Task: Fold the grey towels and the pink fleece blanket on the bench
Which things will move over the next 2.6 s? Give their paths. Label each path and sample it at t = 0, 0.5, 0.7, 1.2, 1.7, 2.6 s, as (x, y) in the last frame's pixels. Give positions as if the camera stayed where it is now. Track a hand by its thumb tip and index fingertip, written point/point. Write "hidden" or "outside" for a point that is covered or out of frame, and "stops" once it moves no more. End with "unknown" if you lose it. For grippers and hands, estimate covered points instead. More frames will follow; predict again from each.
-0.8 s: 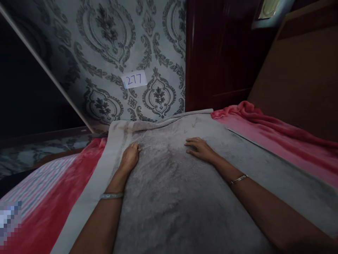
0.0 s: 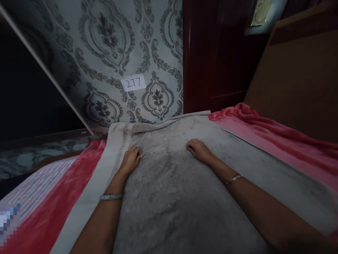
grey towel with pale border: (163, 186) (164, 185) (166, 189) (156, 198) stops
left hand: (140, 155)/(141, 155) (143, 155)/(143, 155) (143, 158)/(144, 155) (134, 214)/(138, 194) outside/(136, 241) outside/(160, 252)
right hand: (190, 148)/(187, 151) (190, 148)/(188, 150) (190, 148)/(189, 149) (190, 159)/(188, 153) (211, 248)/(198, 217) outside

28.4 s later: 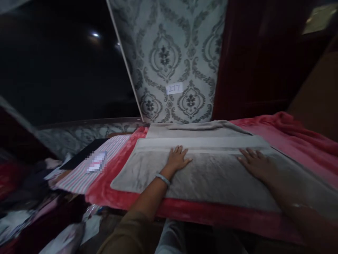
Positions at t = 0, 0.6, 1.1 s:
left hand: (190, 159)/(186, 149) (144, 152)/(142, 147) (139, 149)/(136, 150)

